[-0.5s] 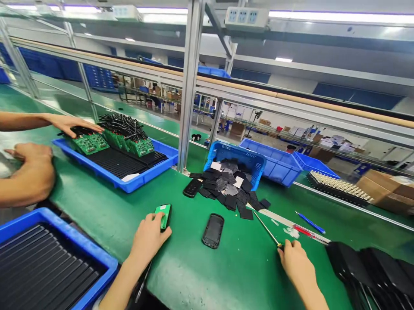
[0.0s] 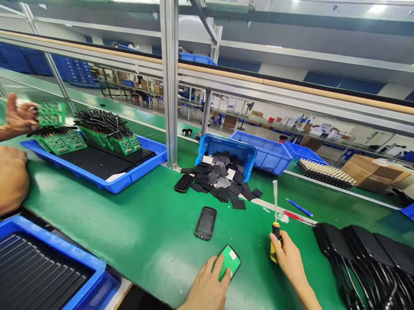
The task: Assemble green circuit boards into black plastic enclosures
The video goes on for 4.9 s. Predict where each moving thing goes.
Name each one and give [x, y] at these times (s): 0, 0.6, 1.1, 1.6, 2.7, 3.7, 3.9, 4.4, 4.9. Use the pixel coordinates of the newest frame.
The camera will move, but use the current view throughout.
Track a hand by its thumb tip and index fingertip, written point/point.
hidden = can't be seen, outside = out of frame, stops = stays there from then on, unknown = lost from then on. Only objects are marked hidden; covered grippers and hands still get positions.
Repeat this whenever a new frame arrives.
green circuit board in black case with cables: [227, 263] [226, 264] [217, 269] [217, 269] [201, 249] [195, 256] [195, 254] [195, 258] [191, 258]
yellow and black screwdriver: [276, 227] [278, 234] [264, 268] [259, 297] [272, 251] stops
left hand: [223, 299]/[230, 272] [228, 308]/[232, 271] [197, 251]/[207, 247] [204, 254]/[212, 242] [209, 237]/[220, 228] [201, 235]/[212, 231] [201, 233]/[211, 232] [200, 235]/[209, 234] [189, 240]/[198, 236]
right hand: [272, 233]/[275, 239] [247, 231]/[251, 232] [225, 251]/[225, 253] [237, 288]/[238, 293] [211, 282]/[211, 302] [216, 284]/[214, 304] [219, 285]/[218, 279] [216, 287]/[218, 293] [214, 281]/[212, 309]

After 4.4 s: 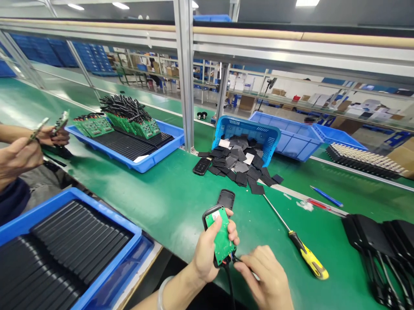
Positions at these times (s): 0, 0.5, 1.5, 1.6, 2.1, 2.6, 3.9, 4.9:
green circuit board in black case with cables: [220, 235] [215, 235] [222, 231] [226, 231] [279, 226] [268, 233] [246, 232] [249, 262]
black plastic enclosure cover: [226, 200] [226, 200] [226, 200] [226, 200] [233, 200] [227, 217] [246, 235] [250, 268]
left hand: [220, 214]/[229, 215] [211, 218]/[219, 215] [221, 213]/[231, 213] [225, 214]/[237, 214] [232, 212]/[226, 184] [225, 205]/[232, 205] [241, 231]/[237, 221] [249, 275]/[256, 264]
right hand: [237, 261]/[239, 266] [234, 256]/[232, 277] [229, 258]/[229, 241] [230, 257]/[229, 239] [290, 249]/[274, 235] [286, 250]/[265, 231] [268, 250]/[267, 246] [266, 268]/[258, 256]

